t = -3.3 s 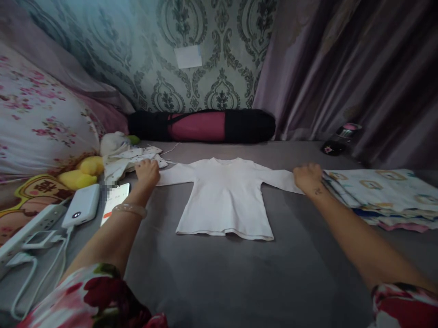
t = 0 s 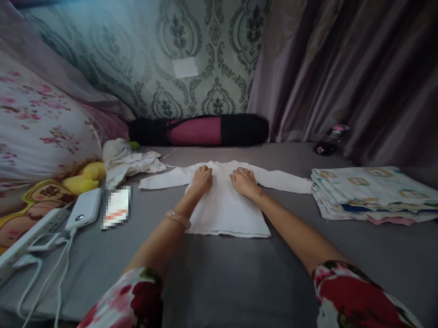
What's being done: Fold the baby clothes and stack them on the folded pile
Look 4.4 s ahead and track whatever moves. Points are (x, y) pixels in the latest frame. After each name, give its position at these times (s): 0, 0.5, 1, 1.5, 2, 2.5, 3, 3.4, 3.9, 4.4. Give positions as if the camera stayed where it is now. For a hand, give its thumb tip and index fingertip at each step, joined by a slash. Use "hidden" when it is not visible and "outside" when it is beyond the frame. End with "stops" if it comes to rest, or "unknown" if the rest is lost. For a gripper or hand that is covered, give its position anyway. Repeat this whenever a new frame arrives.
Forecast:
left hand: (211, 177)/(211, 173) (221, 175)/(218, 168) (222, 175)/(218, 168) (237, 176)/(239, 169) (257, 182)/(253, 168) (258, 181)/(252, 166) (207, 178)/(206, 172) (207, 179)/(204, 167) (207, 184)/(211, 177) (208, 184)/(211, 176)
right hand: (231, 175)/(233, 174) (229, 173)/(232, 167) (286, 174)/(283, 172) (294, 177)/(293, 176) (291, 159)/(290, 158) (265, 154)/(266, 152) (234, 156)/(233, 155) (212, 165)/(213, 168) (212, 177)/(212, 176) (236, 175)/(244, 168)

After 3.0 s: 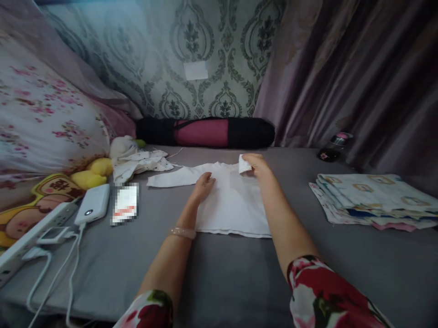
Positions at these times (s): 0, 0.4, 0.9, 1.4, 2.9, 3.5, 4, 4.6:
left hand: (214, 179)/(213, 173) (214, 180)/(211, 167) (214, 184)/(218, 178) (215, 185)/(217, 177) (156, 169)/(153, 170) (190, 154)/(188, 152) (229, 169)/(229, 162) (212, 179)/(211, 173)
right hand: (242, 158)/(241, 157) (219, 167)/(220, 169) (219, 178)/(218, 177) (243, 177)/(250, 171) (195, 177)/(195, 170) (226, 169)/(222, 168) (242, 164)/(227, 172) (239, 175)/(241, 169)

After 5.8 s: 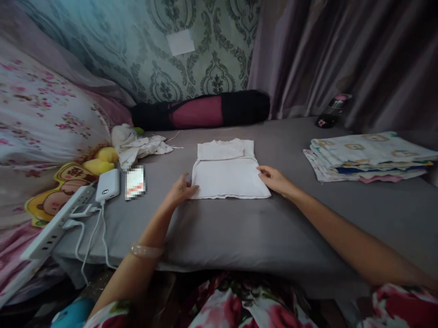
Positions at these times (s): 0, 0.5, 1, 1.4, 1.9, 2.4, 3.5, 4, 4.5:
plain white long-sleeved baby shirt: (227, 169) (226, 166) (226, 154) (226, 151) (227, 152) (225, 153) (226, 154) (226, 130) (228, 159)
left hand: (198, 188)/(191, 175) (191, 193)/(194, 180) (194, 151)/(196, 153) (199, 143)/(200, 143) (204, 145)/(200, 144) (222, 151)/(220, 145) (205, 146)/(207, 145) (197, 128)/(200, 126) (196, 168)/(204, 165)
right hand: (259, 175)/(254, 170) (264, 186)/(256, 176) (254, 145)/(253, 149) (251, 141)/(251, 142) (251, 140)/(252, 140) (225, 150)/(224, 145) (246, 143)/(243, 143) (254, 124)/(248, 121) (260, 163)/(252, 163)

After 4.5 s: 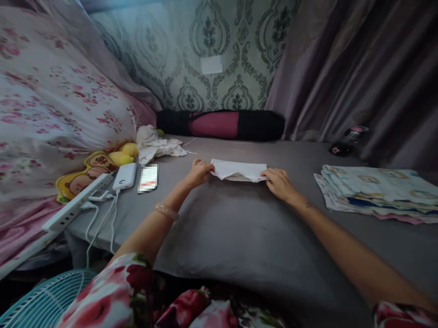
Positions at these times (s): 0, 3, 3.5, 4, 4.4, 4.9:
plain white long-sleeved baby shirt: (238, 170) (249, 178) (274, 177) (414, 162) outside (436, 171)
left hand: (207, 174)/(214, 172) (216, 172)/(208, 175) (235, 152)/(232, 155) (324, 151)/(316, 152) (366, 168)/(354, 169) (370, 186)/(374, 177)
right hand: (269, 180)/(260, 178) (266, 180)/(266, 177) (275, 175)/(276, 177) (405, 161)/(409, 162) outside (406, 173)/(415, 168)

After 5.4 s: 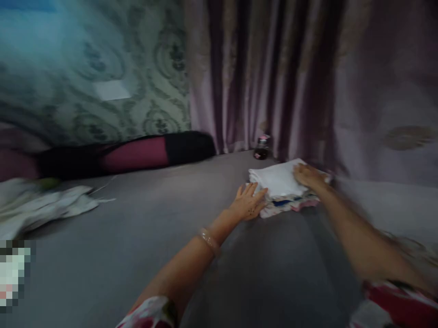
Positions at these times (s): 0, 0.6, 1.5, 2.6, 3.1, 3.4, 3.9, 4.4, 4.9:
hippo-print baby wrap top: (51, 206) (51, 206) (51, 206) (168, 201) (183, 197) (199, 188) (203, 193) (203, 202) (202, 198)
left hand: (266, 204)/(266, 190) (91, 220)/(94, 220) unknown
right hand: (292, 167)/(293, 166) (176, 211)/(177, 211) (166, 212)/(169, 216) (157, 195)/(157, 188) (170, 184)/(175, 182) (191, 166)/(196, 166) (177, 168)/(183, 169) (163, 175)/(174, 175) (169, 172)/(179, 170)

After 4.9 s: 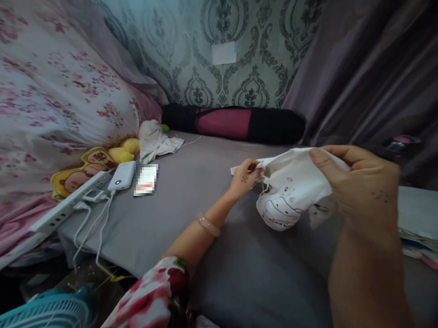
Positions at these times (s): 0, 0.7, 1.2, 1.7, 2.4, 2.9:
hippo-print baby wrap top: (287, 187) (258, 178) (255, 147) (255, 172) (243, 206) (244, 207)
left hand: (260, 170)/(261, 168) (219, 135)/(220, 135) (219, 121)/(220, 124) (221, 125)/(223, 128) (212, 148)/(211, 150) (227, 171)/(225, 172)
right hand: (310, 151)/(313, 152) (320, 147)/(315, 152) (320, 132)/(307, 139) (311, 132)/(300, 137) (287, 162)/(282, 165) (263, 176)/(262, 177)

